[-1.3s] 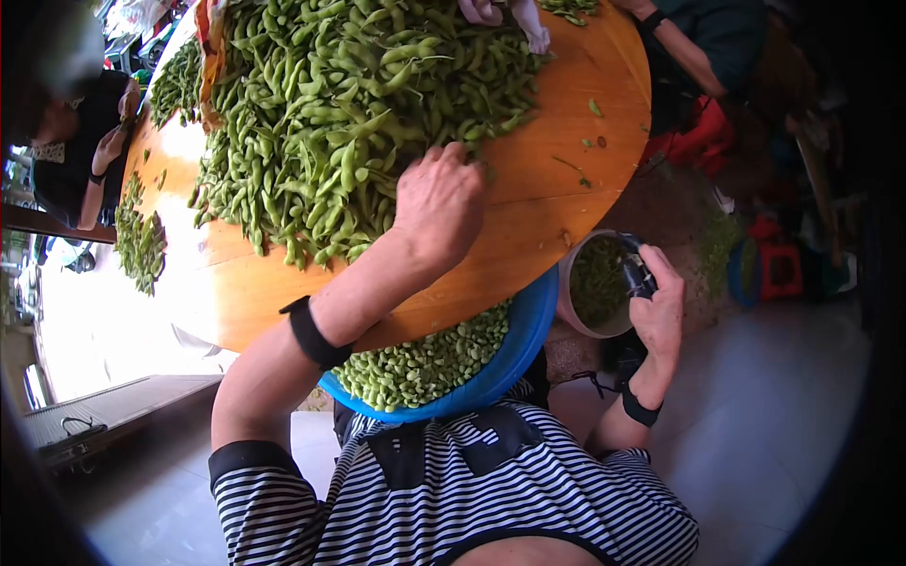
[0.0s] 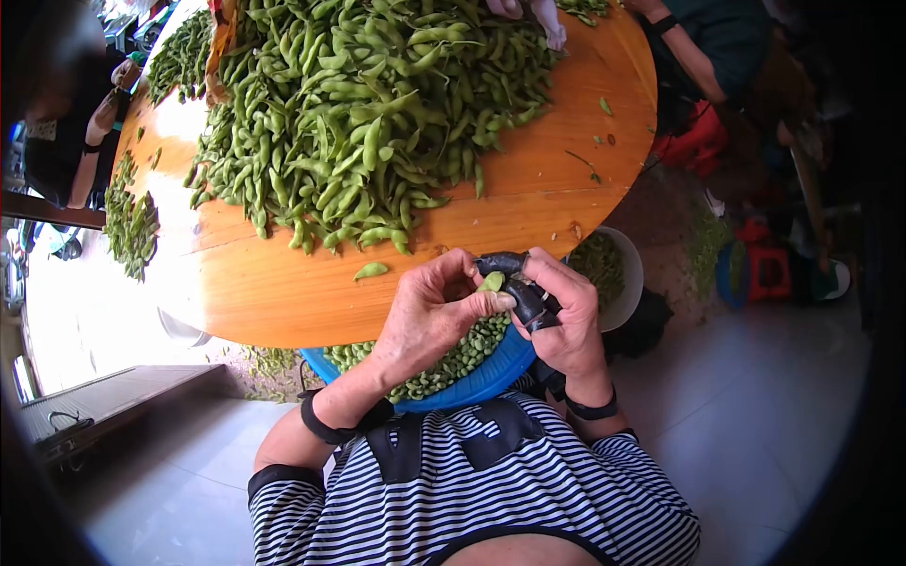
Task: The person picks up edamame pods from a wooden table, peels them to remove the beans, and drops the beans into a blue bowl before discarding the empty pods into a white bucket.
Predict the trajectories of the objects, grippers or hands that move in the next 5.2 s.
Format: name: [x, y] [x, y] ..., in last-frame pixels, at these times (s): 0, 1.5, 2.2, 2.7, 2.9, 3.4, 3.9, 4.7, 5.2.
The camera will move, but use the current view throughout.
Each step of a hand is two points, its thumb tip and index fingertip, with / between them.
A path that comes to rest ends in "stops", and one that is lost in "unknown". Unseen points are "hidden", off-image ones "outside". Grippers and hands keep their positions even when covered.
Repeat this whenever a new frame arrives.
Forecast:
green edamame pod: [491, 283] [489, 273] [579, 259] hidden hidden hidden hidden hidden hidden
green edamame pod: hidden hidden hidden hidden [518, 224] [499, 270] [496, 261] [497, 251] [637, 262]
left hand: [506, 294]/[491, 297] [488, 282]/[490, 272] [514, 317]/[532, 311] [472, 189]/[463, 185] [502, 238]/[499, 228] [489, 281]/[488, 278] [504, 272]/[494, 283] [492, 253]/[509, 250] [515, 277]/[544, 260]
right hand: [527, 308]/[512, 272] [519, 315]/[522, 267] [610, 278]/[601, 258] [621, 273]/[618, 234] [578, 276]/[562, 239] [537, 292]/[504, 263] [529, 290]/[521, 260] [524, 286]/[525, 250] [649, 292]/[652, 262]

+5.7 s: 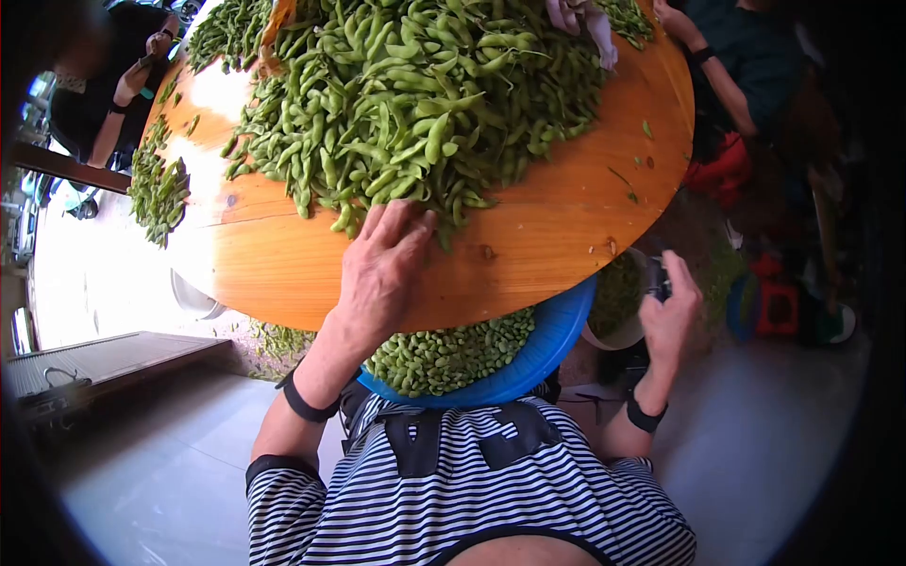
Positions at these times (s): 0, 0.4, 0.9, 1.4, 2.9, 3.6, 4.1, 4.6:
green edamame pod: hidden [475, 251] [512, 253] [523, 285] [516, 277] [527, 280] stops
left hand: [411, 244]/[431, 214] [476, 268]/[466, 252] [493, 272]/[492, 265] [500, 296]/[495, 280] [508, 286]/[534, 253] [519, 280]/[529, 277] [521, 292]/[525, 283] [521, 319]/[531, 294]
right hand: [656, 289]/[665, 253] [535, 296]/[519, 267] [543, 295]/[513, 267] [559, 309]/[532, 277] [523, 306]/[536, 279] [556, 300]/[549, 285] [547, 301]/[548, 268] [552, 301]/[550, 269]

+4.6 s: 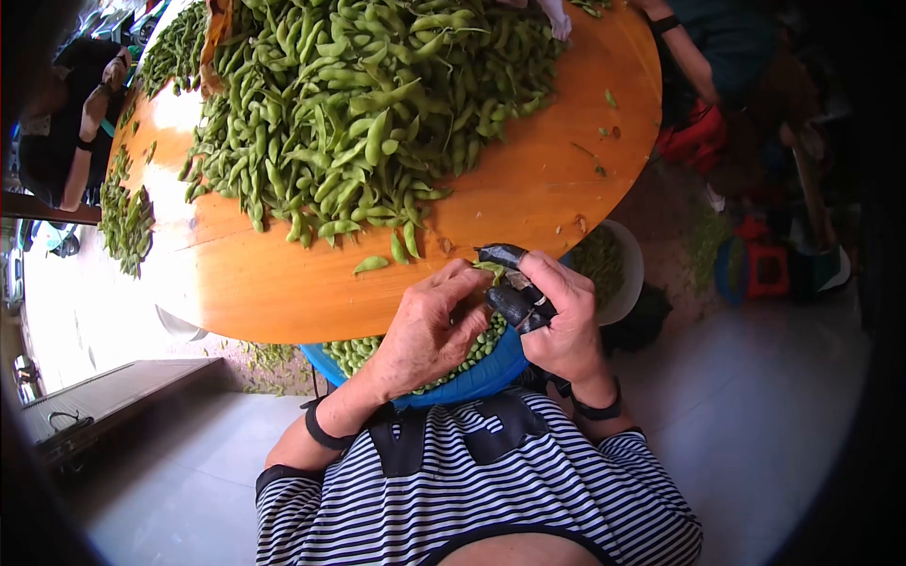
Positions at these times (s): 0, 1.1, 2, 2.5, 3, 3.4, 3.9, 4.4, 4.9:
green edamame pod: [411, 239] [411, 239] [411, 239] [411, 239] [411, 239] [411, 239] [411, 239] [411, 239] [440, 256]
left hand: [485, 312]/[493, 285] [471, 287]/[489, 265] [486, 291]/[482, 293] [482, 297]/[473, 295] [481, 300]/[479, 276] [476, 276]/[481, 293] [473, 288]/[482, 281] [463, 291]/[471, 276] [402, 260]/[404, 235]
right hand: [515, 290]/[509, 257] [635, 296]/[627, 276] [519, 318]/[505, 282] [531, 308]/[501, 288] [510, 313]/[509, 286] [528, 289]/[508, 281] [502, 305]/[498, 279] [502, 307]/[496, 278] [655, 291]/[653, 258]

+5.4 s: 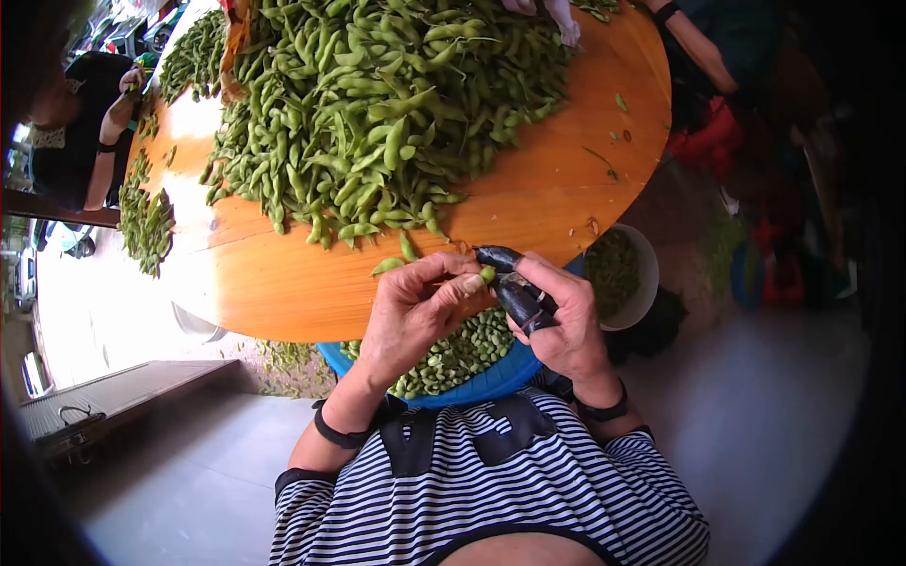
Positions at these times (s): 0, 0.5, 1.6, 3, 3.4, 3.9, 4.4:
green edamame pod: [408, 246] [408, 246] [408, 246] hidden [461, 259] [491, 282] [489, 295]
left hand: [474, 280]/[480, 280] [483, 276]/[470, 277] [480, 274]/[491, 294] [411, 263]/[401, 245] [432, 274]/[436, 260] [482, 289]/[462, 272] [482, 320]/[472, 271]
right hand: [517, 304]/[504, 274] [524, 306]/[497, 275] [517, 314]/[511, 276] [649, 289]/[643, 251] [515, 309]/[489, 282] [523, 305]/[489, 285] [510, 333]/[500, 306]

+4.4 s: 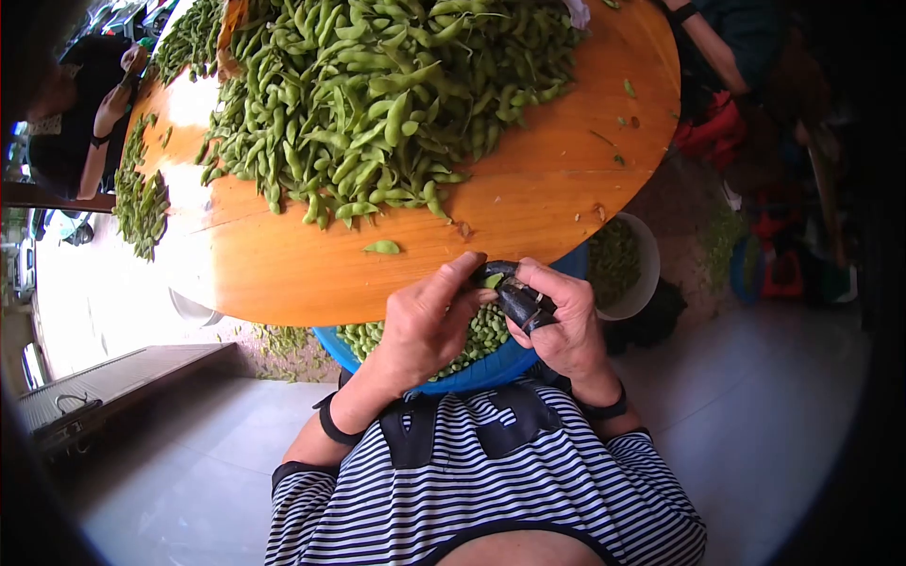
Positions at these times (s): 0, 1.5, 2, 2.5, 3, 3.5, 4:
green edamame pod: [382, 248] [499, 269] [500, 278] [495, 274] [526, 285] hidden hidden
green edamame pod: [433, 201] [433, 201] [433, 201] [433, 201] [433, 201] [461, 226] [489, 253]
left hand: [484, 306]/[474, 254] [487, 278]/[493, 279] [488, 280]/[488, 285] [499, 286]/[489, 286] [491, 308]/[494, 296] [413, 214]/[450, 194] [487, 254]/[481, 261]
right hand: [512, 320]/[503, 291] [535, 308]/[519, 276] [522, 304]/[506, 271] [514, 305]/[516, 272] [562, 306]/[556, 286] [628, 286]/[620, 255] [534, 299]/[510, 256]

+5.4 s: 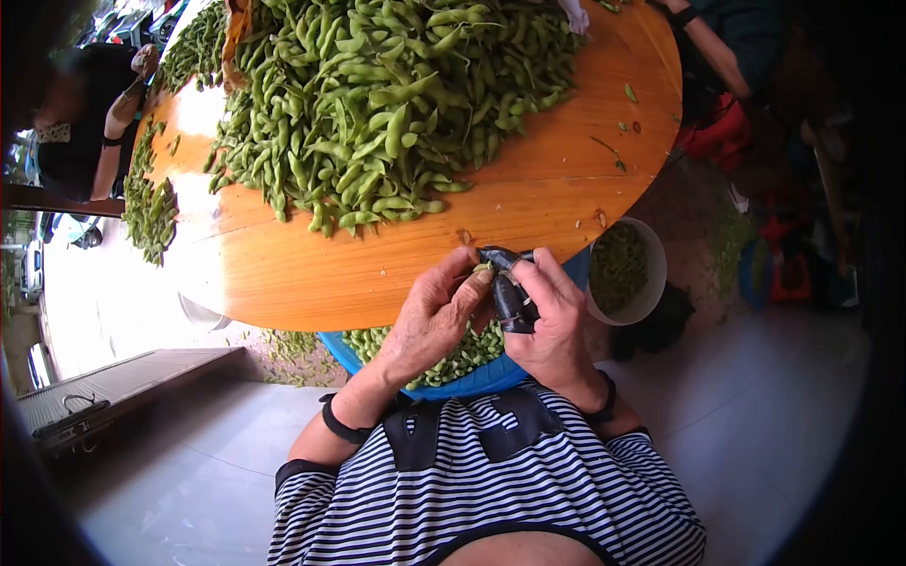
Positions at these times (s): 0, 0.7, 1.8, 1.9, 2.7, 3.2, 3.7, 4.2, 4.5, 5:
green edamame pod: hidden hidden [507, 255] [504, 255] [503, 268] [482, 269] [487, 273] [499, 275] [498, 273] [620, 291]
left hand: [490, 271]/[500, 279] [476, 293]/[504, 278] [503, 267]/[500, 266] [500, 266]/[496, 264] [498, 276]/[499, 300] [489, 265]/[509, 272] [478, 281]/[496, 276] [479, 277]/[501, 269] [485, 280]/[505, 273] [471, 309]/[502, 283]
right hand: [510, 302]/[507, 265] [536, 309]/[530, 274] [547, 296]/[526, 253] [547, 298]/[527, 258] [532, 298]/[520, 259] [498, 302]/[502, 263] [525, 307]/[519, 264] [544, 287]/[519, 266] [541, 280]/[520, 258] [681, 305]/[671, 265]

